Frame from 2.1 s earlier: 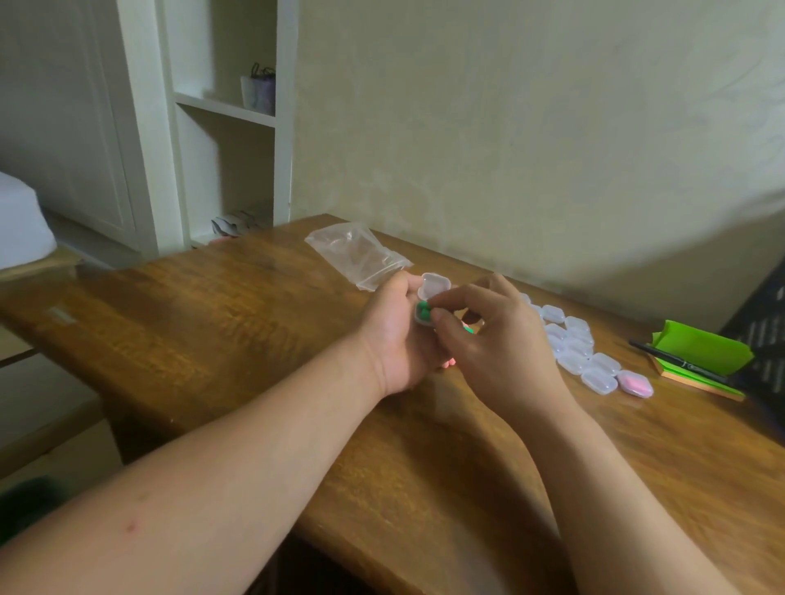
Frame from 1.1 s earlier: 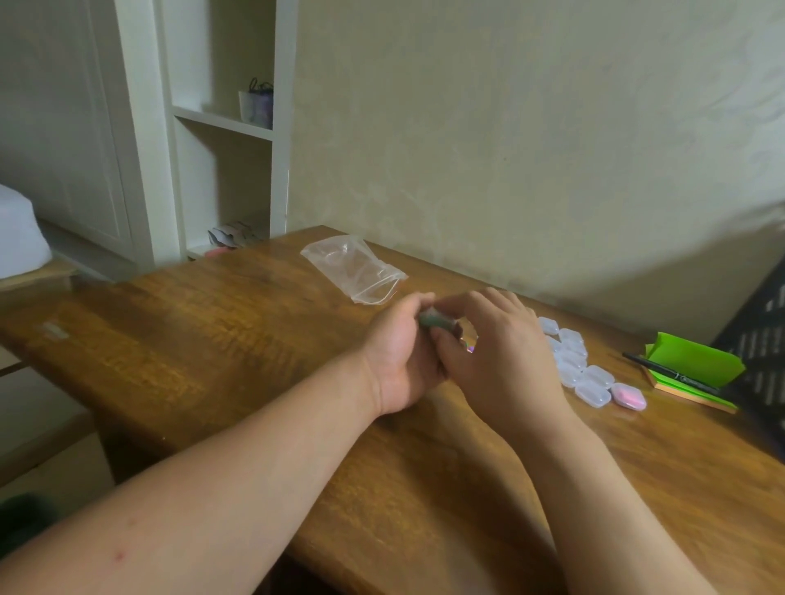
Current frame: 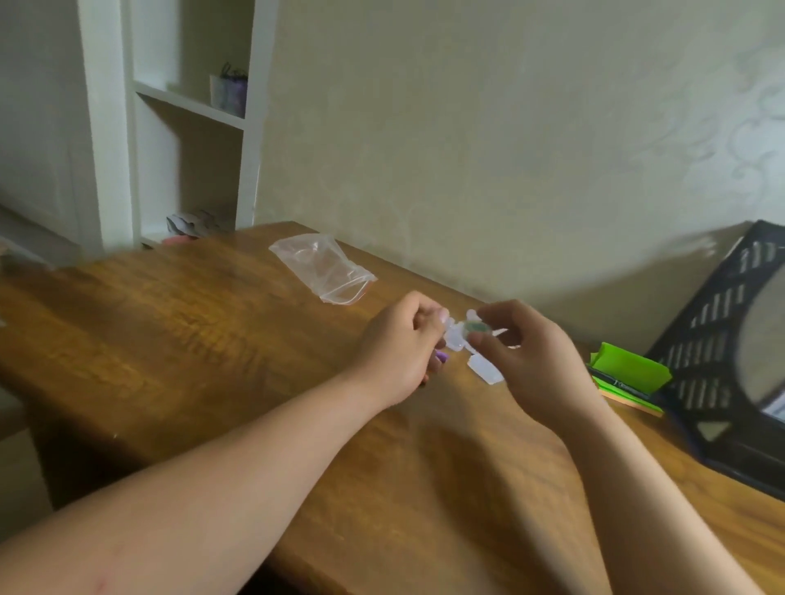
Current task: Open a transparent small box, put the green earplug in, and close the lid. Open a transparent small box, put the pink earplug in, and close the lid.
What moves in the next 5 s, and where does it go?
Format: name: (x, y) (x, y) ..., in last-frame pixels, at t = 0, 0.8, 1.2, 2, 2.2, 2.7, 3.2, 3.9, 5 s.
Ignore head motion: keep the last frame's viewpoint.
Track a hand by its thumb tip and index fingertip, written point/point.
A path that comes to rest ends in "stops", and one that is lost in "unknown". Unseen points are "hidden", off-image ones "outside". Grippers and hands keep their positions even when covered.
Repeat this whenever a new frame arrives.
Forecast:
small rounded clear box: (478, 326) (597, 404) stops
small rectangular clear box: (487, 368) (487, 368) (487, 368) (484, 365) (483, 365) (481, 363) (496, 339) (499, 377) (499, 377)
left hand: (442, 309)/(445, 321) (486, 343)/(496, 357) (456, 319)/(469, 325) (385, 304)/(407, 317) (383, 301)/(405, 317) (445, 316)/(456, 339) (482, 354)/(484, 323) (514, 358)/(500, 371) (499, 353)/(500, 368)
right hand: (475, 333)/(478, 316) (592, 406)/(598, 397) (604, 389)/(615, 376) (469, 354)/(462, 340) (497, 354)/(493, 334) (487, 364)/(491, 342) (499, 353)/(499, 324) (514, 359)/(499, 367) (501, 358)/(474, 371)

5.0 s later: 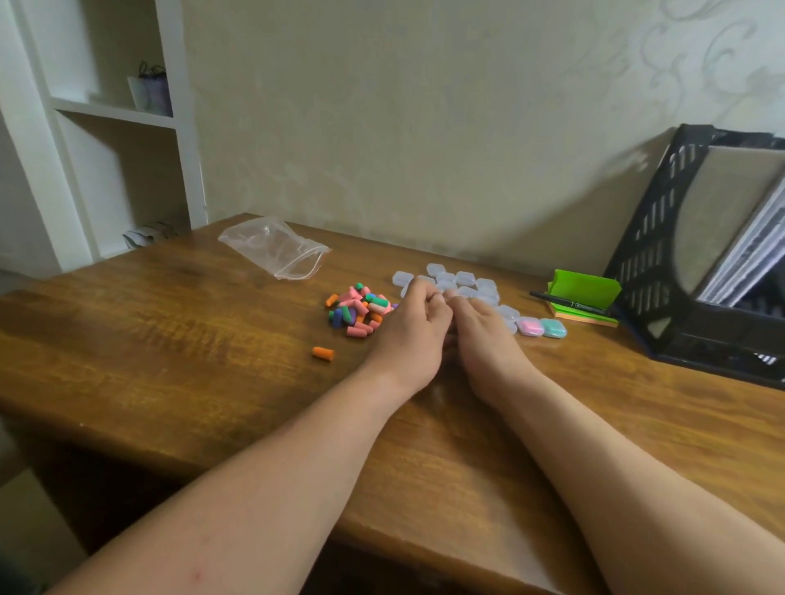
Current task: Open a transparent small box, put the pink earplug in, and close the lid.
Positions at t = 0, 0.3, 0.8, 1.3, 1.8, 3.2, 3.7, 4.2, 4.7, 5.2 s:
small rectangular clear box: (448, 313) (441, 316) (470, 330) (334, 276) (339, 276) (301, 271) (313, 272) (383, 279) (383, 273) (391, 281)
pink earplug: hidden hidden hidden hidden hidden (307, 282) (317, 283) (378, 290) (378, 287) hidden
left hand: (441, 290)/(447, 304) (408, 291)/(422, 295) (476, 349)/(481, 325) (320, 263)/(363, 269) (325, 266)/(367, 274) (280, 265)/(327, 264) (297, 268)/(341, 268) (360, 259)/(414, 285) (358, 259)/(419, 278) (371, 265)/(430, 284)
right hand: (447, 295)/(426, 313) (465, 301)/(441, 308) (476, 280)/(460, 294) (396, 306)/(395, 308) (389, 324)/(391, 323) (390, 321)/(379, 306) (379, 322)/(373, 321) (406, 287)/(397, 288) (396, 288)/(413, 239) (404, 282)/(398, 274)

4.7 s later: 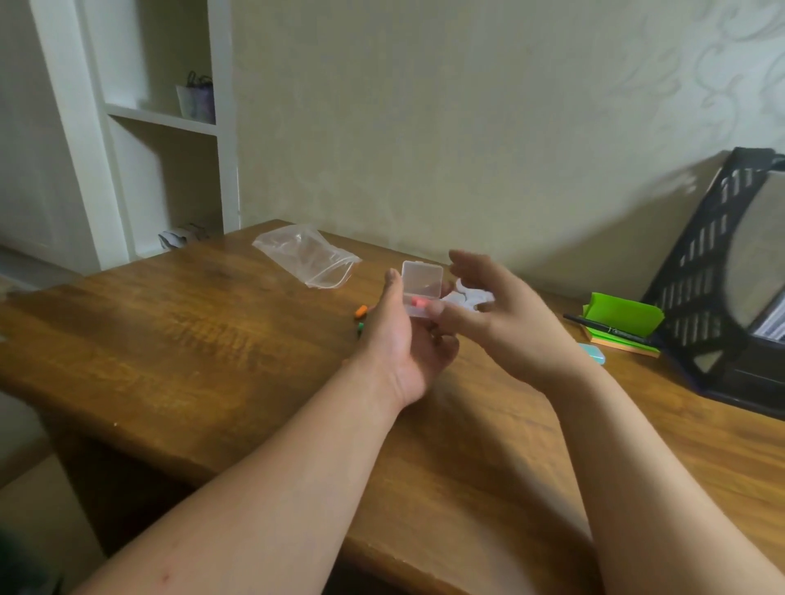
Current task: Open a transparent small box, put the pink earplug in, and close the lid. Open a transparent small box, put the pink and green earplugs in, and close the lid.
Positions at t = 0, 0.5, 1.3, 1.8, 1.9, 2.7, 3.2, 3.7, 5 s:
small rectangular clear box: (422, 288) (429, 297) (430, 307) (590, 320) (578, 332) hidden hidden hidden hidden
small rounded clear box: (541, 349) (541, 349) (541, 349) (541, 349) (541, 349) (541, 349) (494, 347) (497, 328) (501, 335)
left hand: (394, 272)/(456, 295) (407, 278)/(466, 301) (412, 297)/(462, 304) (421, 276)/(448, 299) (422, 274)/(451, 299) (423, 270)/(457, 296) (456, 298)/(467, 305) (480, 320)/(475, 311) (489, 345)/(481, 326)
right hand: (434, 304)/(452, 255) (441, 298)/(434, 289) (436, 305)/(431, 300) (596, 324)/(605, 314) (586, 343)/(587, 325) (530, 330)/(534, 331) (478, 346)/(473, 334) (488, 326)/(486, 326) (485, 347)/(484, 339)

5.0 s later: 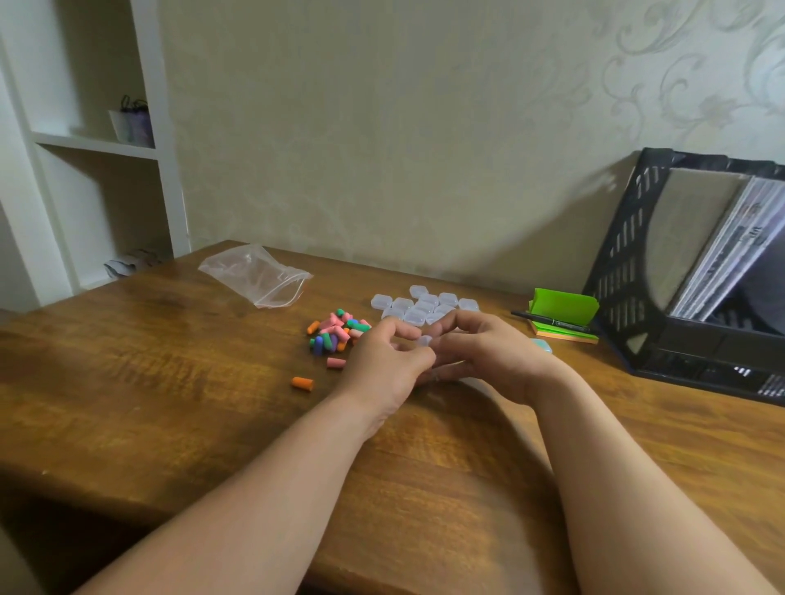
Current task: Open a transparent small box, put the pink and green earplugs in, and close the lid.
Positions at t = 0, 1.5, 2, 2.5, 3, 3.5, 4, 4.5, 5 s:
small rounded clear box: (423, 342) (434, 356) (433, 352) (322, 309) (252, 291) (239, 296) (278, 308) (254, 330) (203, 319)
pink earplug: hidden hidden hidden hidden hidden (350, 291) (371, 277) (319, 326) (265, 317)
left hand: (433, 350)/(425, 332) (439, 343)/(421, 336) (445, 375)/(454, 354) (407, 318)/(418, 320) (353, 286)/(363, 286) (325, 298)/(340, 301) (330, 286)/(353, 307) (308, 286)/(363, 324) (236, 295)/(283, 304)
right hand: (431, 351)/(430, 344) (436, 346)/(431, 344) (446, 324)/(443, 329) (420, 303)/(406, 327) (364, 359)/(363, 363) (353, 289)/(360, 305) (375, 277)/(378, 292) (321, 323)/(328, 326) (358, 317)/(355, 311)

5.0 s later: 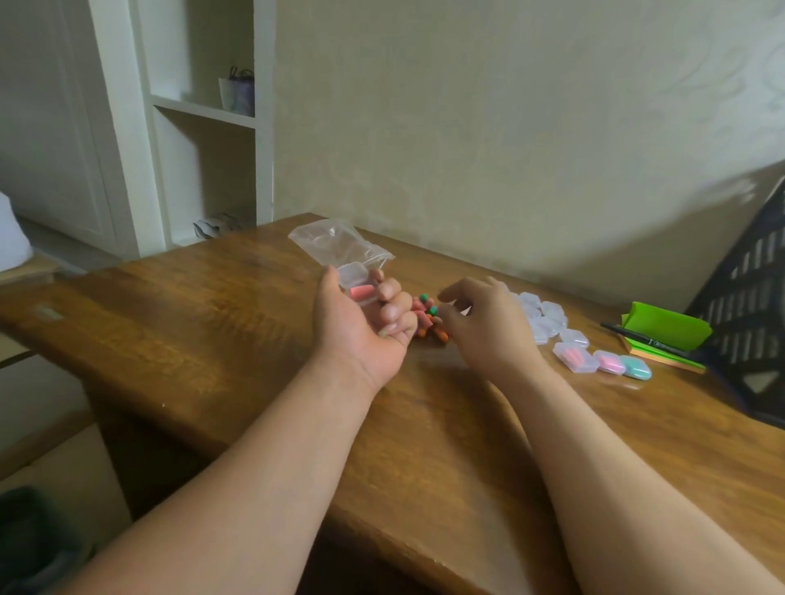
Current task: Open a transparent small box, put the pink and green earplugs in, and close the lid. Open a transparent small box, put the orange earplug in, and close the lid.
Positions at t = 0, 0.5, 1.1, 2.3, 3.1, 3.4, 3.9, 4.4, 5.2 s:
small rounded clear box: (357, 283) (366, 282) (401, 299) (427, 305) (438, 297) (552, 331) (693, 372) (669, 373) hidden
pink earplug: (362, 291) (373, 290) (403, 306) (423, 316) hidden hidden hidden hidden hidden
left hand: (335, 266)/(383, 280) (350, 266)/(395, 285) (384, 281)/(426, 307) (407, 280)/(464, 301) (422, 285)/(478, 290) (498, 290)/(543, 317) (597, 373)/(608, 356) (588, 351)/(627, 337) (514, 308)/(530, 297)
right hand: (446, 305)/(442, 298) (433, 318)/(434, 319) (458, 284)/(464, 276) (420, 335)/(426, 271) (438, 298)/(439, 295) (504, 307)/(511, 307) (675, 363)/(687, 365) (655, 363)/(670, 358) (570, 333)/(587, 341)

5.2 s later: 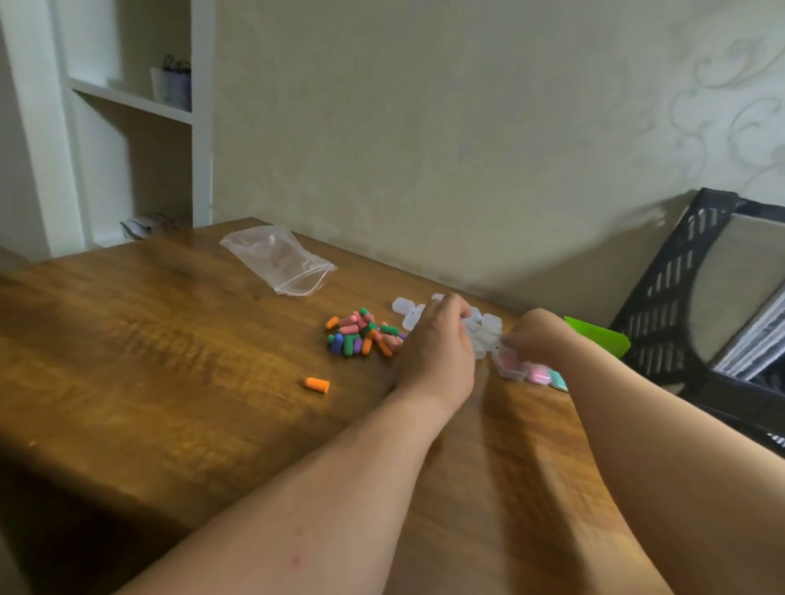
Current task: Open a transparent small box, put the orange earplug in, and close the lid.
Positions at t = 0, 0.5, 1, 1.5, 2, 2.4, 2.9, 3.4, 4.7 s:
small rounded clear box: hidden (506, 324) (482, 359) (488, 348) (478, 360) (478, 365) (482, 367) (392, 361) (324, 327)
left hand: (451, 323)/(467, 313) (509, 334)/(492, 305) (486, 359)/(475, 336) (489, 357)/(481, 321) (485, 363)/(475, 343) (493, 372)/(477, 362) (471, 379)/(478, 365) (396, 335)/(421, 359) (315, 319)/(354, 332)
right hand: (507, 347)/(523, 355) (515, 321)/(509, 328) (492, 344)/(475, 345) (492, 342)/(468, 358) (484, 357)/(479, 360) (481, 366)/(475, 369) (500, 361)/(490, 350) (447, 340)/(432, 346) (337, 333)/(333, 336)

